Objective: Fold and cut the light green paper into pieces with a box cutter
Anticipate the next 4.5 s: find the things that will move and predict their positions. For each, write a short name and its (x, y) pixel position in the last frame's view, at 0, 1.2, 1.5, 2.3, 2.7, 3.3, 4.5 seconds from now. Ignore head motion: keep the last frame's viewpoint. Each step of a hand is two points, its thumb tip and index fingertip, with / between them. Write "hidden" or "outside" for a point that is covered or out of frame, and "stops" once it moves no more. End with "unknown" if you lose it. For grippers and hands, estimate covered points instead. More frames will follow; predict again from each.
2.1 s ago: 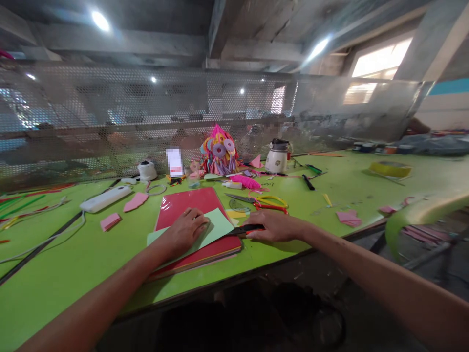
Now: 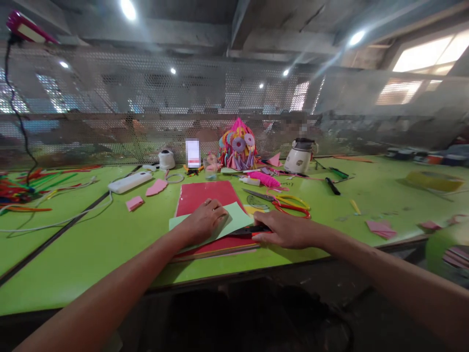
light green paper: (226, 224) (225, 221) (236, 218) (226, 220) (226, 221) (226, 219) hidden
red-handled scissors: (254, 229) (244, 231) (264, 223) (257, 226) (257, 227) (250, 227) (253, 218)
left hand: (224, 217)/(228, 216) (224, 215)/(226, 215) (234, 210)/(233, 213) (218, 226)/(223, 226) stops
right hand: (254, 236)/(259, 231) (247, 237)/(252, 232) (265, 230)/(265, 226) (261, 235)/(257, 227) (259, 235)/(257, 229) (255, 238)/(254, 231) (257, 227)/(255, 220)

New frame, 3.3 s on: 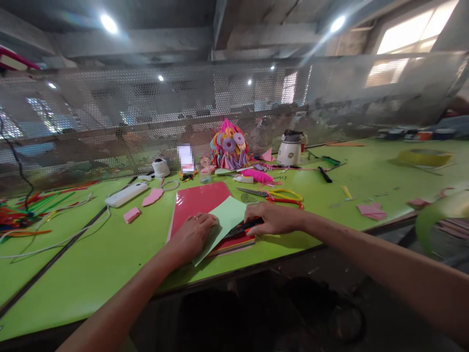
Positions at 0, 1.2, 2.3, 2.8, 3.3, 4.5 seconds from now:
light green paper: (221, 221) hidden (220, 215) (219, 217) (219, 210) (205, 230)
red-handled scissors: (245, 226) (247, 216) (245, 219) (247, 217) (271, 215) (274, 211)
right hand: (249, 235)/(249, 229) (251, 225)/(250, 218) (249, 228)/(246, 220) (250, 225)/(250, 219) (264, 221)/(266, 223) (253, 208)/(255, 214)

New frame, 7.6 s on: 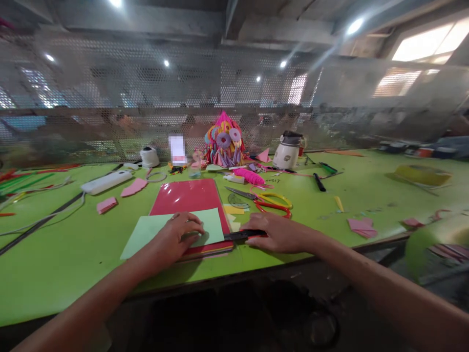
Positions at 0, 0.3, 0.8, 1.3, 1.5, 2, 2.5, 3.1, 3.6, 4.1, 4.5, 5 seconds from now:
light green paper: (169, 227) (198, 226) (200, 225) (162, 225) (161, 226) (162, 226) (161, 226) (160, 224) (160, 224) (159, 221) (173, 240) (182, 238)
red-handled scissors: (246, 235) (243, 238) (241, 239) (237, 240) (237, 241) (236, 244) (230, 247) (220, 247) (221, 254) (233, 198) (224, 195) (220, 209)
left hand: (198, 233)/(204, 233) (199, 236)/(205, 236) (200, 235)/(205, 234) (217, 231)/(221, 224) (217, 231)/(221, 225) (216, 231)/(220, 225) (216, 231)/(220, 225) (216, 229)/(220, 225) (214, 224)/(219, 224) (213, 247)/(207, 229) (202, 224)/(193, 230) (204, 235)/(198, 235)
right hand: (249, 242)/(241, 235) (248, 241)/(241, 234) (249, 242)/(242, 235) (246, 244)/(240, 240) (247, 245)/(241, 240) (246, 247)/(241, 241) (242, 248)/(240, 246) (234, 248)/(238, 247) (238, 255)/(246, 255) (236, 202)/(239, 204) (225, 197)/(227, 196) (213, 208)/(220, 215)

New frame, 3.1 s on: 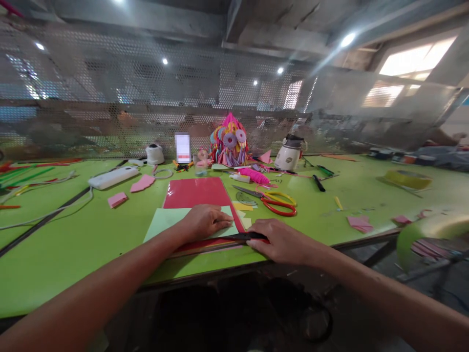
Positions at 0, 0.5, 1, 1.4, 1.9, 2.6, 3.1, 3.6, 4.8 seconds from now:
light green paper: (176, 219) (176, 218) (178, 215) (192, 233) (199, 232) (199, 229) (200, 228) (199, 229) (200, 215)
red-handled scissors: (248, 237) (252, 242) (250, 194) (240, 193) (254, 202) stops
left hand: (231, 224)/(233, 221) (229, 220)/(231, 219) (231, 240)/(222, 224) (219, 218)/(209, 225) (222, 228)/(214, 229) (212, 217)/(212, 218) (216, 209)/(210, 217) (217, 199)/(213, 214) (209, 220)/(214, 220)
right hand: (250, 241)/(252, 240) (256, 247)/(262, 247) (246, 199)/(248, 202) (235, 195)/(236, 195) (227, 204)/(233, 212) (238, 237)/(218, 218) (225, 213)/(220, 218) (227, 224)/(212, 217) (227, 234)/(212, 226)

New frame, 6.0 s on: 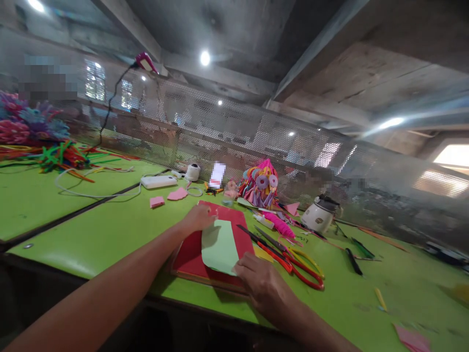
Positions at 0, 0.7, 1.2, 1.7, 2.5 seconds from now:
light green paper: (219, 246) (222, 255) (224, 255) (225, 255) (233, 239)
left hand: (216, 217)/(209, 221) (229, 220)/(221, 214) (231, 220)/(231, 219) (231, 222)/(228, 222) (240, 219)/(238, 215)
right hand: (242, 276)/(234, 280) (247, 298)/(234, 300) (244, 295)/(235, 297) (240, 296)/(232, 295) (249, 271)/(246, 281)

